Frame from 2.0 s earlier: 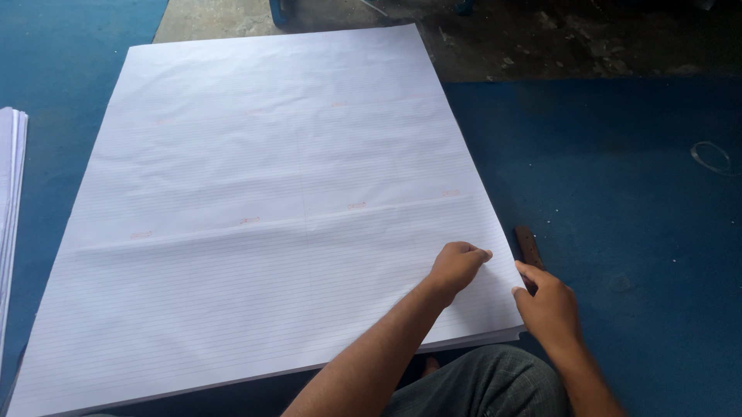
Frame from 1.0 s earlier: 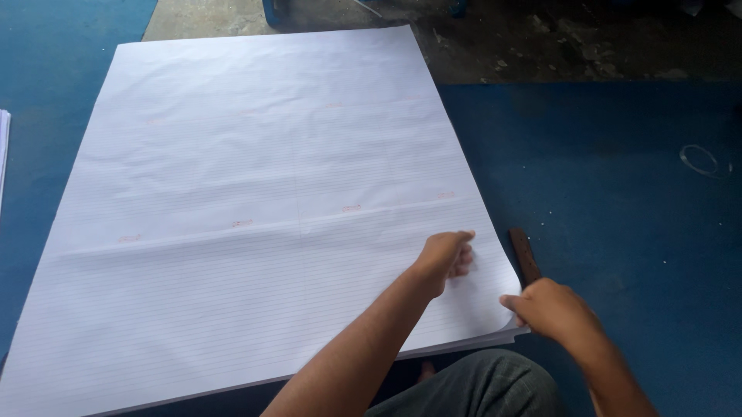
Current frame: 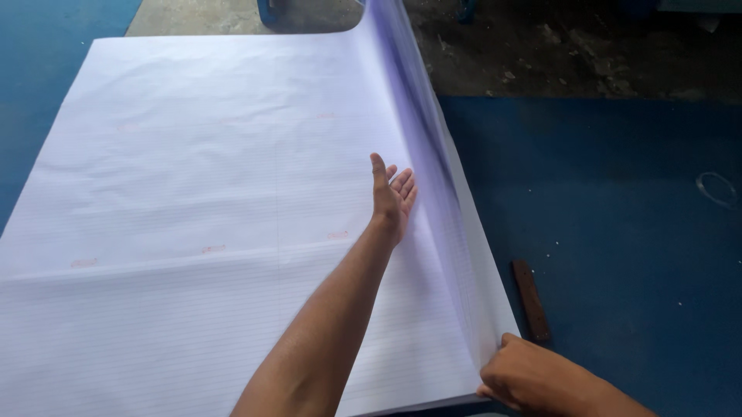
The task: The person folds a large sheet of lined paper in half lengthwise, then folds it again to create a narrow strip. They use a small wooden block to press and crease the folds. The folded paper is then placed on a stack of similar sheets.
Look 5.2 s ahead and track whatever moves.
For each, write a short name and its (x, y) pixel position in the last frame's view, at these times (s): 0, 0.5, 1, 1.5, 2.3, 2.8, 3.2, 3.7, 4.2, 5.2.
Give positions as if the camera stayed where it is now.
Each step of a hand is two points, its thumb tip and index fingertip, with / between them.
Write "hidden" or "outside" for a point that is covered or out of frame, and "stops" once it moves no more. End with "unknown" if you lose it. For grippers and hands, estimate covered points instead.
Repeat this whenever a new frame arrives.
left hand: (375, 159)/(393, 169) (378, 154)/(393, 163) (438, 170)/(402, 159) (441, 174)/(404, 159) (441, 177)/(408, 161) (442, 177)/(408, 161) (447, 177)/(407, 161) (443, 180)/(396, 148) (444, 181)/(396, 145) (452, 184)/(400, 148)

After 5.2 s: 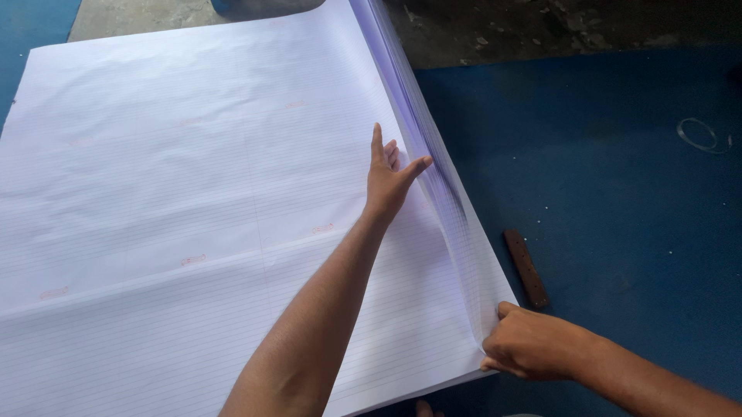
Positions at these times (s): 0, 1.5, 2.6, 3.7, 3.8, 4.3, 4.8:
left hand: (432, 159)/(375, 126) (439, 164)/(416, 148) (443, 166)/(418, 151) (422, 171)/(423, 153) (431, 163)/(423, 153) (446, 167)/(423, 153) (442, 168)/(422, 151)

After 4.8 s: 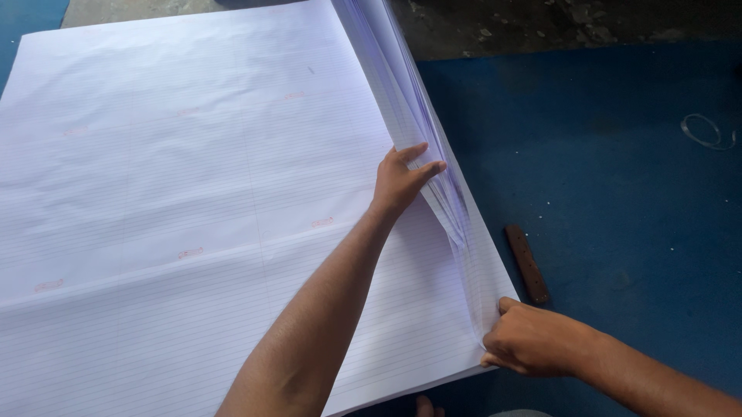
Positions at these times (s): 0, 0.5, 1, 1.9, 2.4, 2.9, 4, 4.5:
left hand: (444, 163)/(423, 146) (441, 169)/(426, 150) (426, 166)/(412, 126) (449, 160)/(426, 148) (445, 161)/(426, 148) (429, 166)/(434, 154) (438, 165)/(432, 170) (435, 162)/(428, 169)
right hand: (483, 370)/(513, 364) (480, 371)/(510, 365) (481, 371)/(514, 366) (481, 370)/(514, 364) (481, 371)/(514, 365) (481, 372)/(514, 368) (480, 373)/(510, 367) (463, 241)/(491, 233)

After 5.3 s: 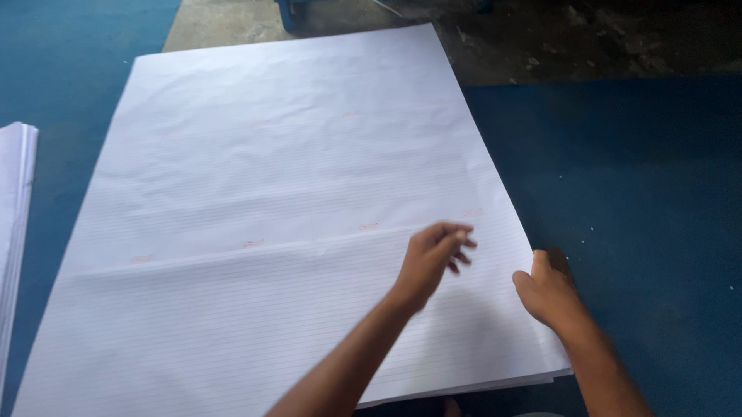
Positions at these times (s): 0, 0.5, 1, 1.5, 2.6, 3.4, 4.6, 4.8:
bunch of large lined paper sheets: (299, 197) (292, 209) (293, 215) (303, 210) (292, 199) (302, 196) (312, 184) (314, 187)
left hand: (459, 238)/(468, 234) (447, 378)/(463, 413) (214, 361)/(229, 355) outside/(16, 415) (61, 293)/(55, 291) (91, 234)/(59, 228) (141, 116)/(131, 118) (142, 110)/(133, 116)
right hand: (519, 276)/(536, 259) (524, 285)/(531, 263) (535, 255)/(531, 237) (538, 299)/(539, 309) (516, 223)/(521, 233) (482, 186)/(502, 169) (417, 80)/(448, 80) (421, 80)/(445, 85)

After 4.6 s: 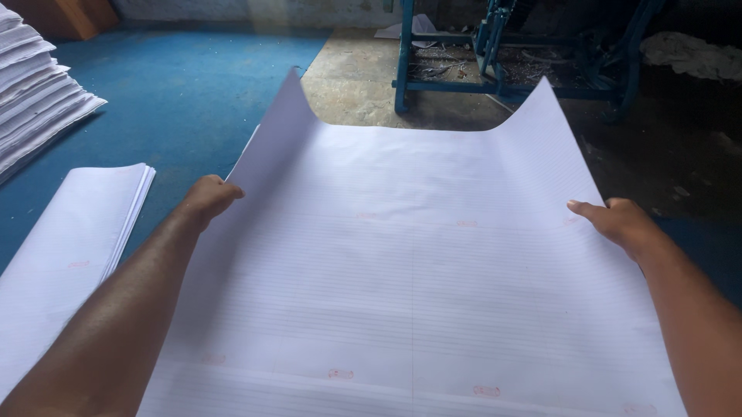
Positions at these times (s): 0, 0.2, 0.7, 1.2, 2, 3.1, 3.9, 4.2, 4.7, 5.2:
bunch of large lined paper sheets: (412, 307) (412, 309) (406, 324) (424, 270) (511, 73) (455, 232) (415, 323) (412, 315) (413, 311) (418, 313)
left hand: (242, 194)/(232, 192) (245, 188)/(234, 191) (235, 163)/(226, 172) (190, 34)/(174, 46) outside outside (233, 156)/(223, 162) (241, 174)/(234, 179) (242, 184)/(224, 182) (234, 204)/(216, 202)
right hand: (569, 207)/(606, 210) (571, 205)/(598, 213) (584, 180)/(602, 188) (701, 31)/outside outside outside (599, 170)/(617, 172) (591, 205)/(613, 211) (592, 225)/(620, 215) (612, 232)/(626, 234)

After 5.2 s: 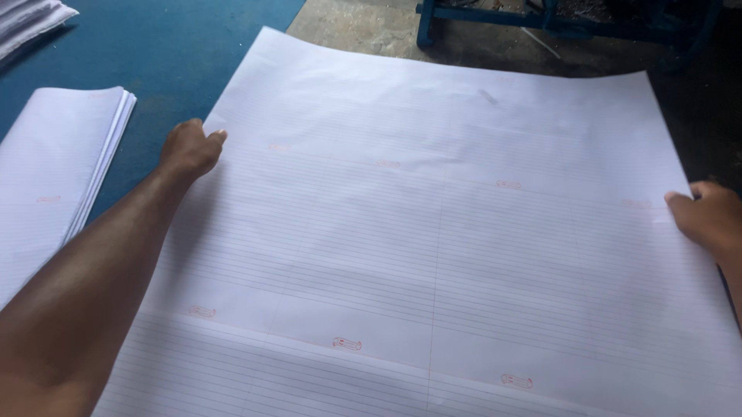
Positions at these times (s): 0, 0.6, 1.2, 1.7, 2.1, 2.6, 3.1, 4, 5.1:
bunch of large lined paper sheets: (431, 276) (432, 290) (441, 305) (496, 324) (552, 359) (537, 345) (465, 319) (412, 285) (400, 278)
left hand: (221, 134)/(200, 131) (121, 263)/(119, 263) (127, 274)/(127, 272) (191, 274)/(191, 275) (228, 304)/(231, 308) (234, 310)/(233, 318) (273, 289)/(281, 291) (285, 268)/(266, 259) (258, 255)/(258, 252)
right hand: (671, 199)/(686, 202) outside outside outside outside (471, 325)/(480, 340) (330, 349)/(341, 375) (409, 289)/(426, 263) (509, 279)/(532, 246)

